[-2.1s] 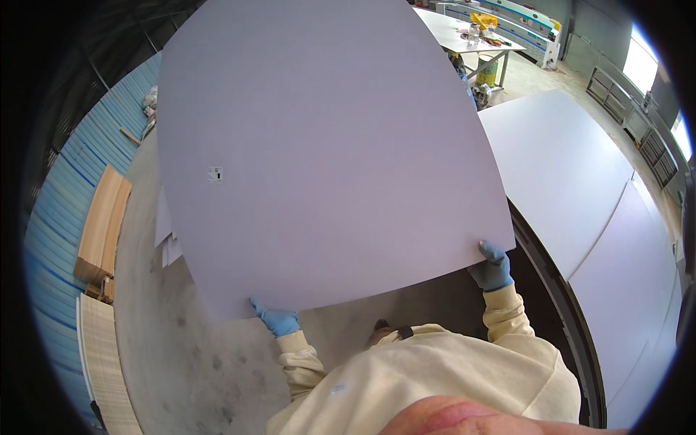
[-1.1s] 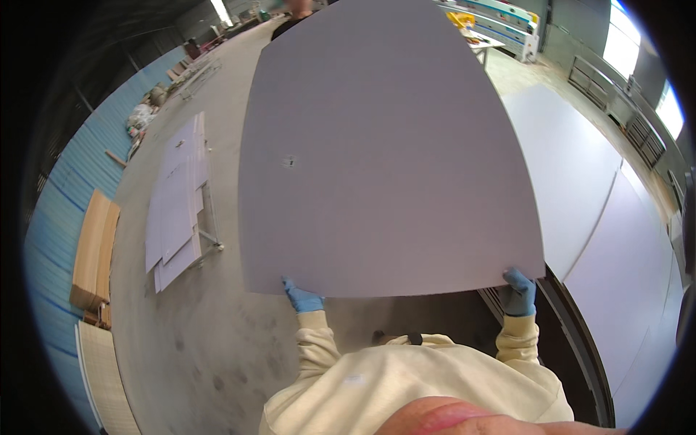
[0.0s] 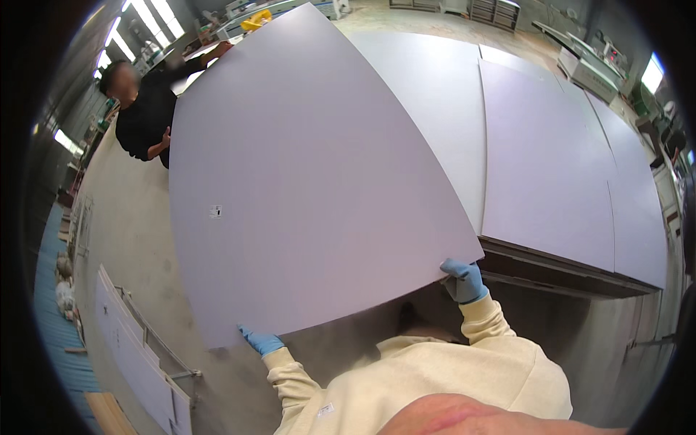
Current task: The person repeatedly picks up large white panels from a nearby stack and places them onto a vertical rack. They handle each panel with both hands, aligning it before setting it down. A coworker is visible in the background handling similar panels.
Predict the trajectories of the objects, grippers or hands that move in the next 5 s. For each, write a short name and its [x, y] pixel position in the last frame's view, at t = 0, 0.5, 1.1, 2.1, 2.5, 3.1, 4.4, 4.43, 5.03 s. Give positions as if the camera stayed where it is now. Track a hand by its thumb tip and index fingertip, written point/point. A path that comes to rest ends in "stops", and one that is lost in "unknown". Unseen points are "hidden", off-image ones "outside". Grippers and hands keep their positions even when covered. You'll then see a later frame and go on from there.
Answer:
large white panel with sticker: [304, 174] [349, 148] [386, 125] [410, 127] [393, 116] [380, 115] [379, 116] [379, 116] [389, 131]
left hand: [261, 312]/[254, 312] [266, 261]/[259, 257] [267, 204]/[282, 200] [272, 197]/[288, 196] [270, 202]/[282, 201] [274, 205]/[284, 213] [296, 200]/[297, 227] stops
right hand: [443, 264]/[445, 260] [460, 260]/[458, 255] [457, 256]/[454, 252] [476, 245]/[468, 243] [467, 249]/[461, 244] [462, 262]/[457, 260] [472, 255]/[467, 267] [472, 255]/[467, 266] [477, 259]/[475, 263]

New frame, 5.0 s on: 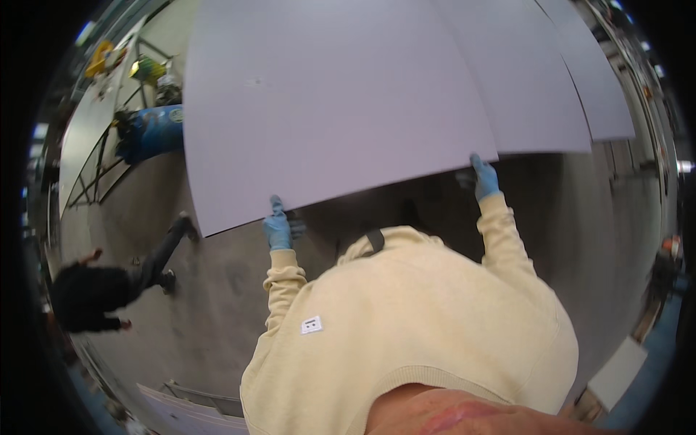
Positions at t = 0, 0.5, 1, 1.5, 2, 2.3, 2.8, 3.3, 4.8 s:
large white panel with sticker: [326, 71] [323, 86] [334, 92] [331, 88] [335, 80] [341, 70] [341, 67] [338, 67] [348, 45]
large plain white panel: [517, 65] [517, 65] [517, 65] [517, 65] [517, 65] [517, 65] [517, 65] [501, 91] [549, 88]
left hand: [276, 195]/[290, 212] [309, 199]/[299, 205] [442, 174]/[446, 139] [459, 168]/[464, 133] [485, 166]/[498, 148] [484, 164]/[494, 152] [482, 163]/[487, 156] [476, 165]/[484, 156] [493, 183]/[498, 179]
right hand: [473, 154]/[468, 156] [462, 156]/[459, 159] [505, 149]/[499, 156] [498, 150]/[492, 152] [493, 149]/[489, 150] [514, 159]/[509, 163] [482, 132]/[486, 115] [485, 141]/[487, 123] [568, 147]/[577, 161]

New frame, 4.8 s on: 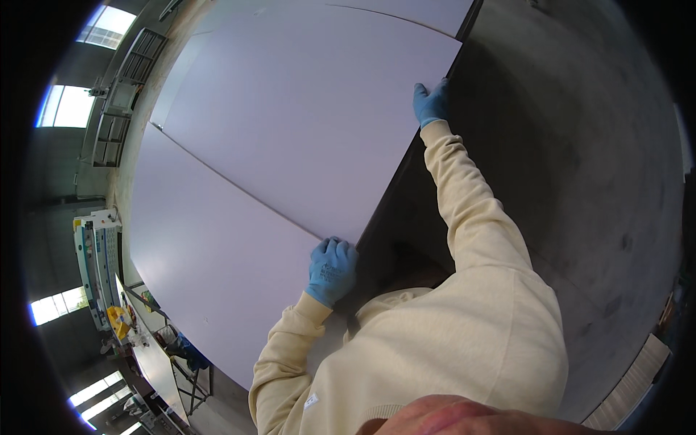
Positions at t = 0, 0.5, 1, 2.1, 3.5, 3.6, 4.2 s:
large plain white panel: [299, 109] [306, 108] [310, 105] [328, 70] [316, 92] [315, 90] [264, 75]
left hand: [349, 260]/[351, 252] [353, 260]/[354, 252] [351, 259]/[355, 244] [476, 61]/[457, 36] [461, 62]/[444, 37] stops
right hand: [417, 82]/[445, 76] [419, 83]/[446, 77] [418, 80]/[444, 73] [476, 47]/[458, 21] [468, 48]/[454, 28] stops

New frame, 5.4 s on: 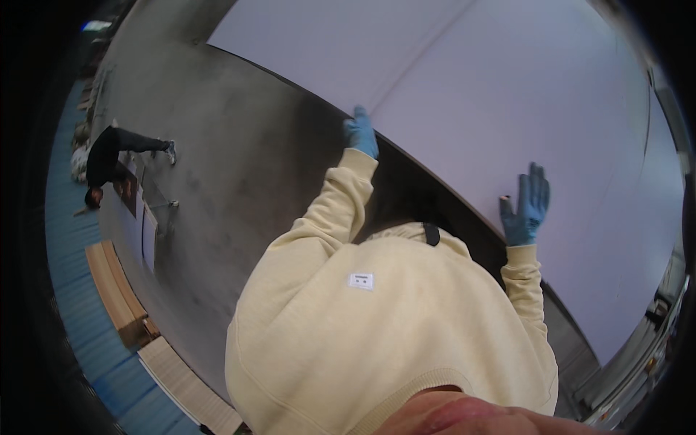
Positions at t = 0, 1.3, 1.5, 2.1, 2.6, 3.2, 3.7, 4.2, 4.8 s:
left hand: [359, 105]/[358, 119] [328, 126]/[326, 128] [275, 131]/[277, 132] [216, 99]/[219, 96] [197, 81]/[203, 81] [186, 71]/[191, 72] [189, 54]/[193, 56] [205, 22]/[210, 23] outside
right hand: [506, 191]/[523, 173] [353, 100]/[356, 70] [360, 107]/[363, 79] [243, 42]/[247, 21] [241, 28]/[249, 11] [242, 15]/[255, 2] outside outside outside

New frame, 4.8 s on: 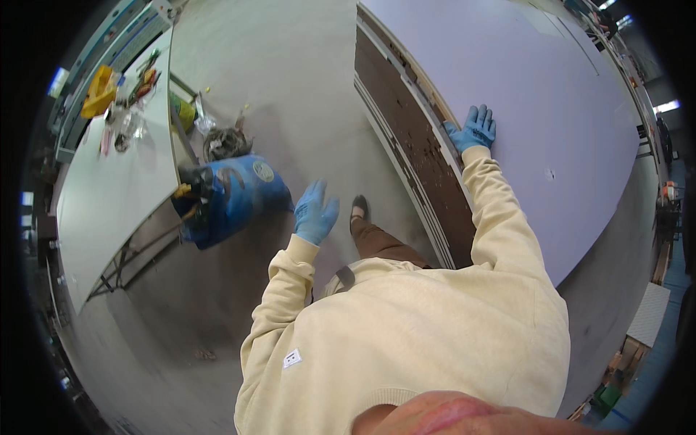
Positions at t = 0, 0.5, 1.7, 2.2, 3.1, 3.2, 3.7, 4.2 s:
narrow white panel with printed logos: hidden hidden hidden [570, 338] [580, 211] [581, 209] [607, 155] [537, 1]
left hand: [334, 196]/[323, 181] [402, 76]/[405, 52] [413, 65]/[432, 51] [420, 60]/[435, 42] [513, 144]/[519, 133] [513, 146]/[517, 136] [504, 148]/[501, 152] [446, 30]/[444, 43]
right hand: [448, 123]/[476, 107] [443, 117]/[469, 104] [441, 114]/[466, 104] [428, 141]/[461, 147] [459, 307]/[460, 291] [459, 299]/[460, 290] [450, 203]/[451, 195] [443, 27]/[435, 23]

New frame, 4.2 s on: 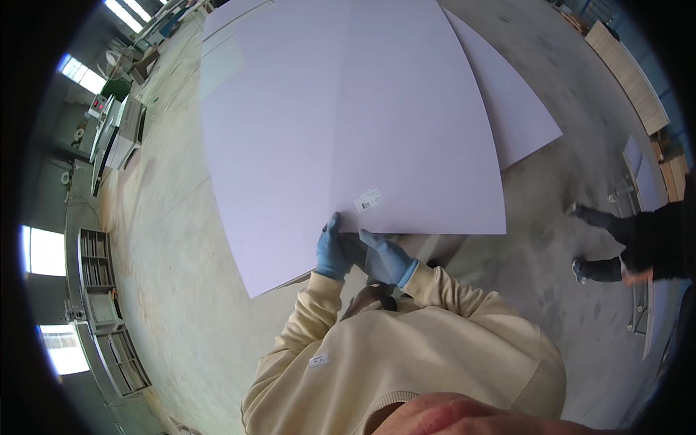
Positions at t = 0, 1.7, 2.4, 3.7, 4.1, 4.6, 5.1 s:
narrow white panel with printed logos: [413, 103] [196, 172] [158, 100] [210, 34] [204, 32] [200, 38] [197, 36]
left hand: [336, 215]/[354, 218] [194, 217]/[204, 220] [180, 139]/[184, 141] [218, 59]/[218, 61] [218, 58]/[218, 60] [216, 58]/[216, 61] [213, 59]/[211, 61]
right hand: [364, 231]/[340, 234] [335, 222]/[353, 229] [238, 177]/[236, 186] [222, 79]/[226, 87] [221, 75]/[227, 77] [222, 80]/[230, 71] [219, 80]/[227, 71]

